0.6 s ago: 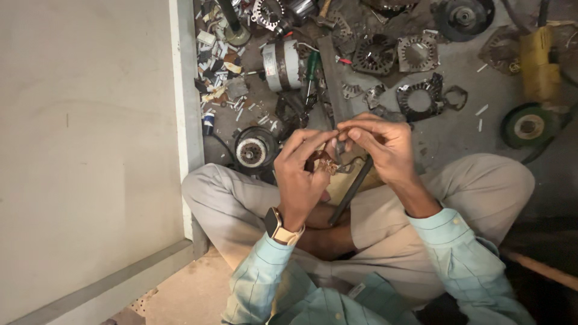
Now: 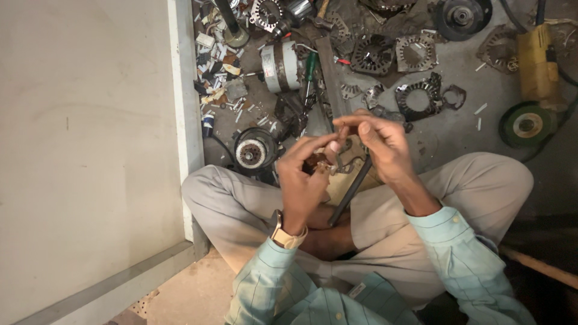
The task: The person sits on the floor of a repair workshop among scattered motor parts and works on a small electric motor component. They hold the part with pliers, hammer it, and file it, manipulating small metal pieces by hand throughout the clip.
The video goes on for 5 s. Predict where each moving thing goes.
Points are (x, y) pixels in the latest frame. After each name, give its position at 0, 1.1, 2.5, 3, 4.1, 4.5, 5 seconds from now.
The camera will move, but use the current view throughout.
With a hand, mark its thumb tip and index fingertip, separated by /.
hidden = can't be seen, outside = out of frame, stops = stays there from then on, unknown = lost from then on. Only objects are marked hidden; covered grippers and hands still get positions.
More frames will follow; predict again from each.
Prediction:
small bundle of copper wire: (321, 162) (325, 164) (304, 146) (305, 149) (315, 150) stops
left hand: (333, 151)/(336, 135) (335, 149)/(335, 137) (324, 130)/(319, 121) (325, 133)/(320, 121) (337, 141)/(335, 130) stops
right hand: (359, 127)/(341, 126) (347, 130)/(342, 131) (342, 131)/(339, 118) (347, 134)/(336, 117) (345, 133)/(340, 124) (346, 131)/(344, 123) (350, 129)/(343, 126)

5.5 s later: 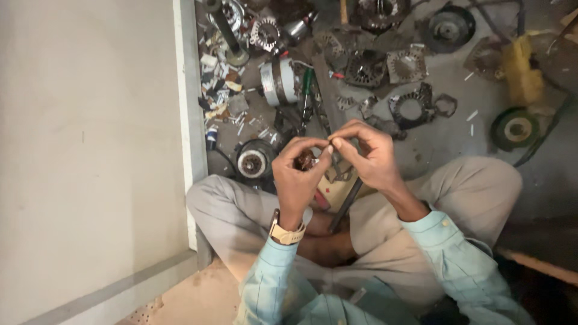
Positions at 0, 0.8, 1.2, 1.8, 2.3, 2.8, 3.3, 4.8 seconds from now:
small bundle of copper wire: (307, 161) (303, 162) (312, 164) (304, 166) (310, 175) (289, 171) (301, 183) hidden
left hand: (329, 149)/(326, 144) (323, 152)/(317, 144) (328, 150)/(324, 142) (319, 162)/(323, 166) (311, 172)/(317, 157) (307, 170)/(309, 178) (302, 183)/(306, 170) (312, 175)/(315, 161)
right hand: (337, 142)/(333, 139) (333, 148)/(329, 142) (335, 141)/(333, 133) (329, 158)/(329, 152) (321, 151)/(322, 162) (322, 174)/(317, 164) (318, 166)/(320, 181) (331, 161)/(322, 169)

